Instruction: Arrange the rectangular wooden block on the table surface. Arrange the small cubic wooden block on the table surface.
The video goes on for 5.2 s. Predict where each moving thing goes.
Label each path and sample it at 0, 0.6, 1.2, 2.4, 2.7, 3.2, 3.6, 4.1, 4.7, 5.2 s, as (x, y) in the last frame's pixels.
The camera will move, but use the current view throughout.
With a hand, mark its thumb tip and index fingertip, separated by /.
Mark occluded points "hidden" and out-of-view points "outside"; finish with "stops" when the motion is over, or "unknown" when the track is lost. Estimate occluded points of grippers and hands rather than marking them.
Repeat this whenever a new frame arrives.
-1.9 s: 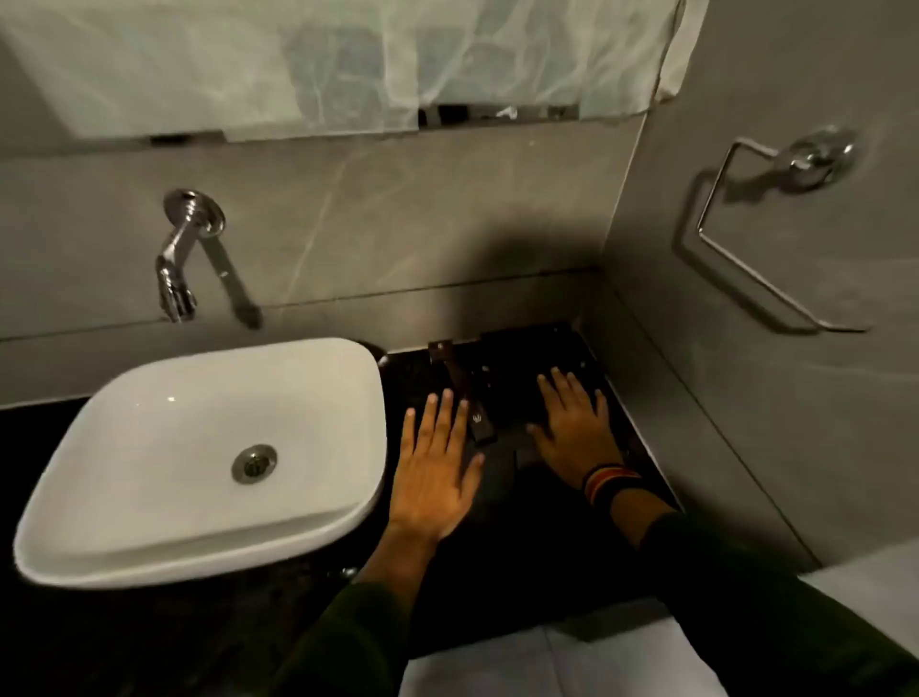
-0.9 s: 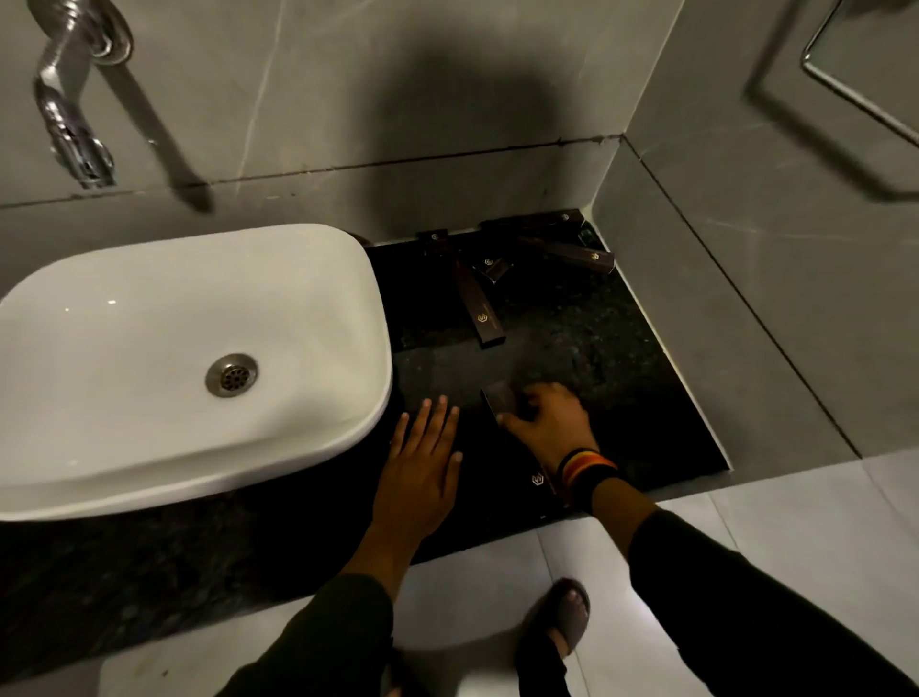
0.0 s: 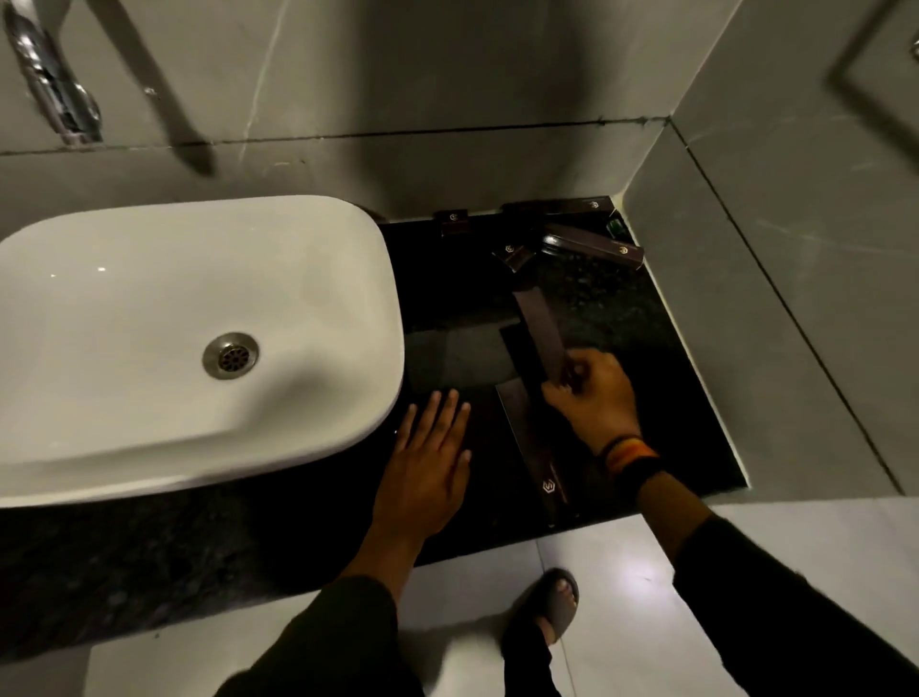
long dark brown box: (546, 339) (570, 427) (574, 433) stops
long dark brown box: (595, 246) (595, 246) (595, 246) (609, 413) (617, 431) stops
long dark brown box: (557, 208) (557, 208) (557, 208) (557, 208) (557, 208) (554, 203) (558, 199) (646, 325) (651, 401) (654, 412)
small green bottle: (616, 227) (616, 227) (616, 227) (616, 227) (616, 227) (616, 227) (616, 227) (616, 227) (616, 227) (559, 303)
right hand: (546, 392)/(564, 365) (569, 496)/(592, 455) (593, 431)/(618, 400) (603, 445)/(625, 425) (612, 324)/(624, 310) (566, 223)/(560, 198) (569, 213)/(568, 193) (638, 373)/(658, 352) (645, 433)/(663, 410) (546, 323)/(550, 307)

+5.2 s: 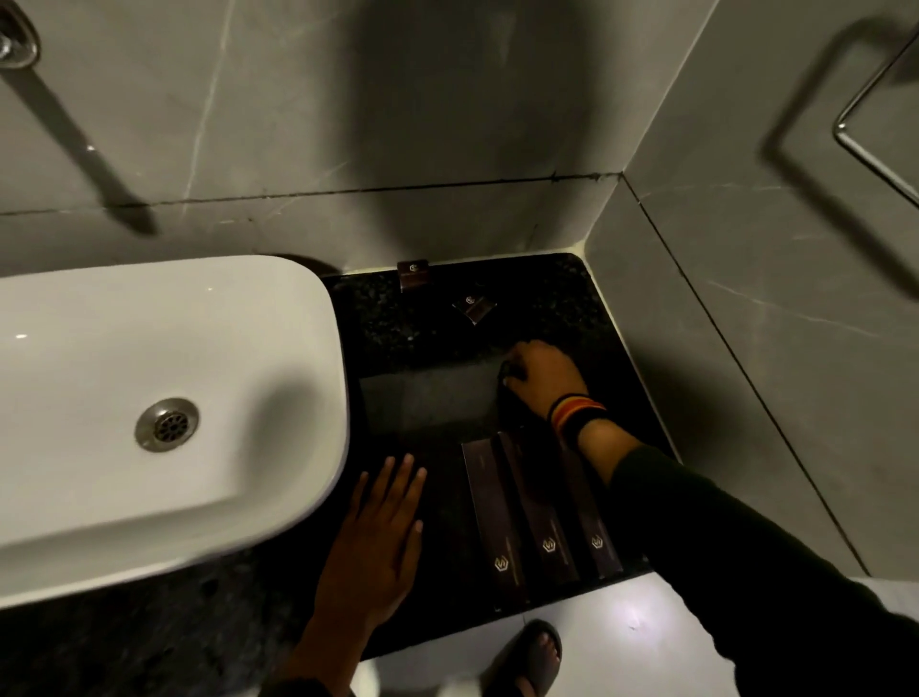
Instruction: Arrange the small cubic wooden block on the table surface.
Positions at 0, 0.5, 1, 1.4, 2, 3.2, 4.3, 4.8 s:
small brown square box: (475, 308) (475, 308) (475, 308) (475, 308) (475, 308) (469, 309) (493, 388) (493, 388)
small green bottle: (510, 372) (575, 373) (567, 384) (567, 384) hidden hidden hidden hidden
small dark bottle: hidden hidden hidden (485, 280) (550, 377) (540, 398) stops
right hand: (506, 380)/(512, 362) (576, 388)/(575, 372) (530, 302)/(531, 287) (486, 284)/(483, 282) (553, 381)/(547, 371) (476, 322)/(458, 300) (429, 288)/(414, 254) (419, 306)/(411, 260)

